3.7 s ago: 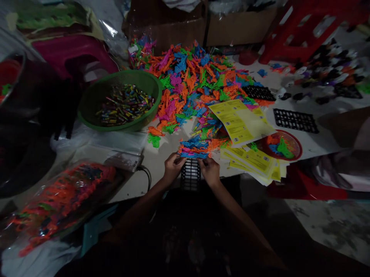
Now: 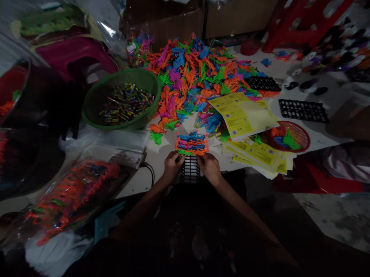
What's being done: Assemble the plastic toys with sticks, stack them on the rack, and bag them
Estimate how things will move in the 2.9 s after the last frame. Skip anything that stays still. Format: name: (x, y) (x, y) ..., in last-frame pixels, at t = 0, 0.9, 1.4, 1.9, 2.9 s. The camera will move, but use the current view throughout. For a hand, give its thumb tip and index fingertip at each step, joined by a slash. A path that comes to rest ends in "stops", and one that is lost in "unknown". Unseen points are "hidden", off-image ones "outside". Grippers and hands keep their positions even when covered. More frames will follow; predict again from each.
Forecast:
blue and green plastic toy: hidden (181, 143) (153, 143) (180, 158) (181, 157)
blue and orange plastic toy: hidden hidden (213, 122) (220, 154) (199, 154)
left hand: (184, 155)/(182, 158) (176, 146)/(176, 144) (160, 152)/(158, 150) (182, 162)/(178, 161) (181, 160)/(178, 159)
right hand: (198, 156)/(199, 156) (207, 159)/(207, 157) (214, 126)/(218, 127) (214, 158)/(215, 157) (199, 158)/(198, 153)

